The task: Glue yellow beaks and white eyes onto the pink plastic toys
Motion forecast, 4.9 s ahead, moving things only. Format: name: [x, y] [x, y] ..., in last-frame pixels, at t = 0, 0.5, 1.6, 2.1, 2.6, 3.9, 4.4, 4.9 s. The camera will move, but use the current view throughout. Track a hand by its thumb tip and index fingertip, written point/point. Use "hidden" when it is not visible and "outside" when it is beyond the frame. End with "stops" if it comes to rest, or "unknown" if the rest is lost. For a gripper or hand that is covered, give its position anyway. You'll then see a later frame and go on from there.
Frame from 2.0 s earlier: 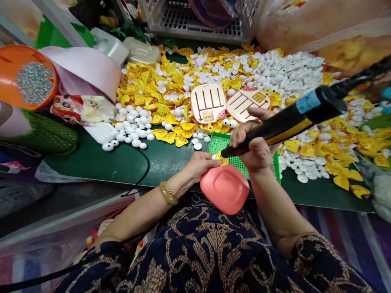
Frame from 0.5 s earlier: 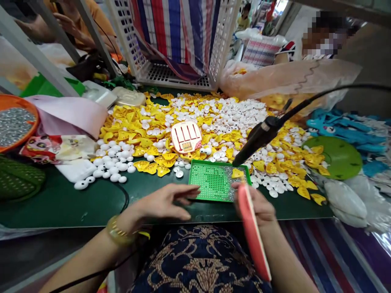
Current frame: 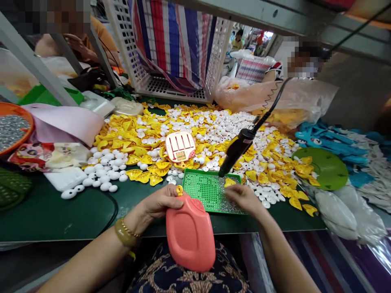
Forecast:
pink and cream plastic toy: [190, 232] [187, 248] [193, 252] [191, 241] [191, 236] [177, 263] [176, 265] [168, 264]
yellow plastic beak half: hidden [241, 158] [210, 214] [204, 203] [198, 200] hidden hidden hidden
yellow plastic beak half: [230, 183] [230, 183] [230, 183] [230, 183] [232, 184] [192, 222] [185, 224] [168, 219]
left hand: [185, 206]/[189, 211] [186, 224]/[188, 224] [197, 231]/[197, 226] [197, 217]/[201, 208] [195, 209]/[199, 205] [190, 231]/[194, 236] [186, 237]/[187, 236] [170, 231]/[173, 231]
right hand: [224, 192]/[223, 193] [235, 158]/[241, 154] [215, 223]/[206, 210] [203, 216]/[197, 206] [233, 186]/[229, 178] [194, 233]/[195, 218] [189, 234]/[189, 221] [172, 219]/[169, 222]

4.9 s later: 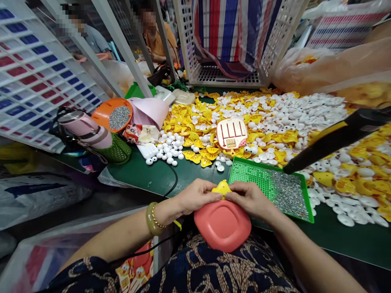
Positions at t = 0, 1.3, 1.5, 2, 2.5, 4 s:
pink and cream plastic toy: [222, 224] [210, 189] [212, 191] [211, 188] stops
yellow plastic beak half: [222, 189] [232, 195] [234, 195] [233, 191] [230, 196] [232, 204]
white plastic eye pair: hidden [242, 176] [240, 178] [240, 178] [239, 180] [231, 199]
left hand: [226, 198]/[224, 201] [223, 200]/[228, 185] [227, 199]/[231, 189] [225, 199]/[231, 189] [219, 200]/[225, 188] [219, 204]/[233, 191]
right hand: [225, 190]/[220, 192] [248, 177]/[239, 171] [242, 195]/[241, 183] [232, 199]/[230, 201] [240, 184]/[237, 178] [239, 198]/[229, 192]

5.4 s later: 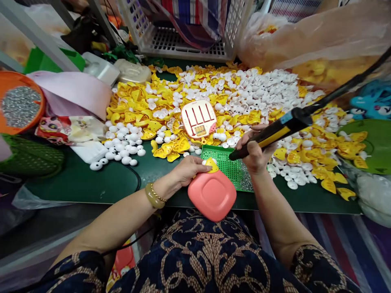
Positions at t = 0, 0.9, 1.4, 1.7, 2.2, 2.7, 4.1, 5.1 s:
black corded electric screwdriver: [272, 133] [257, 137] [263, 136] [284, 151] [266, 152] [260, 153] [284, 141] [255, 143]
right hand: [248, 143]/[253, 129] [239, 144]/[244, 131] [245, 145]/[249, 128] [278, 166]/[268, 133] [243, 179]/[237, 139] [226, 171]/[219, 149] [265, 154]/[259, 126] [228, 156]/[231, 132]

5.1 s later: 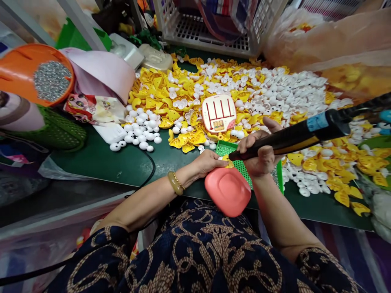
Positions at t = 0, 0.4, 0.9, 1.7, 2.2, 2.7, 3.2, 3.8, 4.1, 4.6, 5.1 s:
black corded electric screwdriver: [290, 138] [326, 140] [299, 109] stops
pink and cream plastic toy: [227, 190] [227, 191] [85, 242] hidden hidden hidden hidden hidden hidden hidden hidden
pink and cream plastic toy: [219, 113] [219, 113] [219, 113] [199, 213] [193, 186] [205, 191] [223, 192] [234, 195] [237, 196] [237, 198] [237, 202]
yellow plastic beak half: [227, 161] [227, 162] [79, 215] hidden hidden hidden hidden hidden hidden hidden hidden
white plastic eye pair: [220, 158] [220, 159] [78, 209] hidden hidden hidden hidden hidden hidden hidden hidden
yellow plastic beak half: hidden hidden hidden hidden hidden [236, 131] [254, 147] [251, 173] [252, 173] [251, 171] [252, 174]
left hand: [233, 165]/[224, 166] [233, 164]/[219, 165] [84, 222]/[86, 216] [188, 161]/[195, 184] [191, 173]/[192, 171] [203, 184]/[200, 182] [226, 185]/[223, 180] [236, 190]/[230, 185] [239, 188]/[236, 180] [239, 186]/[236, 177] [241, 191]/[238, 182]
right hand: [261, 147]/[264, 124] [304, 150]/[297, 118] [237, 113]/[263, 96] [212, 220]/[209, 216] [223, 135]/[219, 124] [227, 136]/[229, 127] [248, 149]/[250, 140] [254, 176]/[243, 167] [257, 177]/[246, 172] [257, 174]/[249, 176] [259, 177]/[252, 185]

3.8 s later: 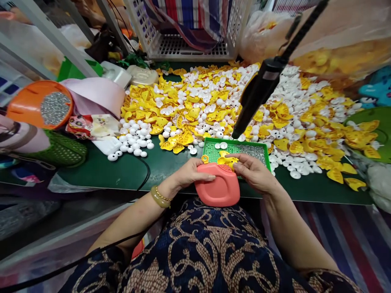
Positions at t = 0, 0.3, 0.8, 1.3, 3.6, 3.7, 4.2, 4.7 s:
pink and cream plastic toy: [217, 185] [219, 186] [220, 186] [220, 190] [207, 178] [207, 179] [212, 179] [218, 186]
yellow plastic beak half: [230, 162] [231, 162] [230, 160] [231, 163] [206, 150] [206, 151] [211, 152] hidden
yellow plastic beak half: hidden hidden hidden hidden hidden hidden [234, 160] [222, 157]
left hand: [216, 179]/[214, 176] [219, 177]/[219, 171] [218, 174]/[219, 169] [220, 179]/[220, 172] [205, 161]/[207, 158] [206, 161]/[207, 158] [210, 162]/[209, 158] [219, 169]/[220, 159]
right hand: [231, 164]/[224, 158] [234, 164]/[227, 162] [235, 162]/[230, 166] [236, 164]/[234, 173] [236, 108]/[239, 107] [250, 110]/[250, 104] [236, 163]/[235, 152] [230, 162]/[228, 150]

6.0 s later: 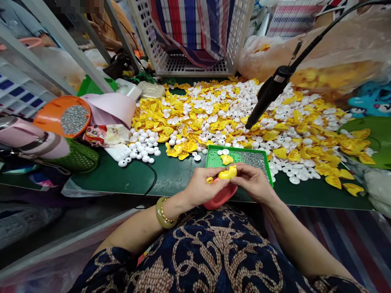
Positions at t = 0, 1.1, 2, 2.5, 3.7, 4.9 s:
pink and cream plastic toy: [221, 195] [216, 200] [191, 181] [192, 184] hidden hidden
yellow plastic beak half: [228, 173] [223, 176] [188, 157] [191, 160] [216, 180] [213, 180]
left hand: [229, 181]/[233, 171] [225, 180]/[226, 188] [188, 161]/[188, 165] [192, 166]/[193, 167] [206, 184]/[220, 161] [205, 185]/[213, 174]
right hand: [231, 179]/[228, 173] [224, 178]/[226, 185] [217, 133]/[213, 134] [209, 139]/[205, 140] [218, 173]/[211, 168] [218, 182]/[215, 168]

